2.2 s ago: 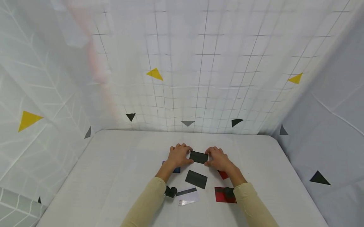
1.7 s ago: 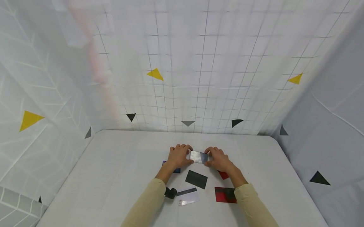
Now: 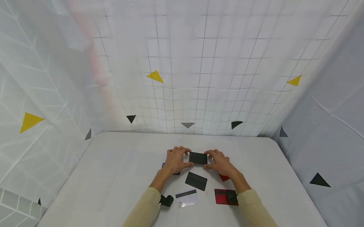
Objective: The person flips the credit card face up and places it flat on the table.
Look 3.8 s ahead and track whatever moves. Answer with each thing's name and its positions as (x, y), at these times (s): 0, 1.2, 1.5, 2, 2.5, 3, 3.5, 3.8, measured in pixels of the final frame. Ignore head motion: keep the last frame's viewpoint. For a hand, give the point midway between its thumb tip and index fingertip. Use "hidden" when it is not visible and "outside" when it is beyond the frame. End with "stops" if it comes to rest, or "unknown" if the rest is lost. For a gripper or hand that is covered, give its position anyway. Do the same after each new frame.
right hand: (208, 160) (207, 158) (207, 158) (205, 157) (203, 157) stops

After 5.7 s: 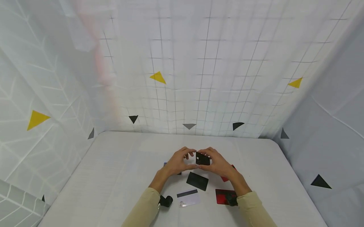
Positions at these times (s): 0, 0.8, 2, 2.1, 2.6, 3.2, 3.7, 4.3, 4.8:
left hand: (201, 159) (202, 161) (197, 160) (196, 160) (196, 161) (195, 160) (194, 161) (195, 163) (195, 164)
right hand: (202, 160) (203, 162) (206, 161) (206, 161) (207, 162) (208, 162) (207, 163) stops

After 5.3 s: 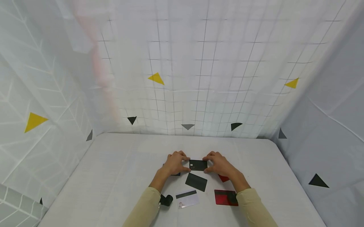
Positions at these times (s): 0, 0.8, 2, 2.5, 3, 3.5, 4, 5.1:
blue credit card: (177, 174) (177, 174) (177, 174) (177, 174) (177, 174) (177, 174) (172, 167) (172, 167)
left hand: (194, 165) (194, 164) (182, 163) (177, 165) (167, 168) stops
right hand: (207, 166) (207, 166) (199, 164) (190, 166) (184, 168) (182, 170) stops

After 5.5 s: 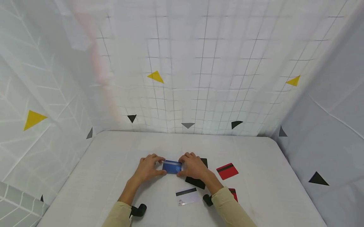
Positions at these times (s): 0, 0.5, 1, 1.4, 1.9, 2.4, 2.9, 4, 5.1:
blue credit card: (172, 167) (174, 165) (176, 164) (178, 163) (178, 162) (180, 161) (183, 161) (180, 165) (174, 167)
left hand: (169, 167) (171, 166) (174, 168) (178, 168) (183, 169) (183, 168) (181, 161) (179, 165) (169, 169)
right hand: (182, 169) (183, 166) (184, 163) (183, 161) (181, 161) (182, 161) (182, 161) (181, 166) (181, 169)

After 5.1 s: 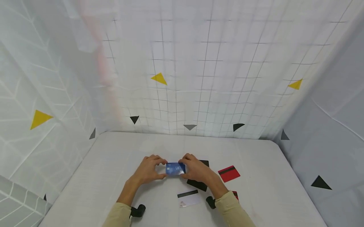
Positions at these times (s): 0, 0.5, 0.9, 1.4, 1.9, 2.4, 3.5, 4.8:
left hand: (171, 170) (170, 172) (170, 173) (171, 173) (171, 173) (173, 172) (191, 173) (195, 179)
right hand: (183, 170) (182, 173) (182, 173) (182, 174) (182, 174) (187, 170) (208, 176) (207, 184)

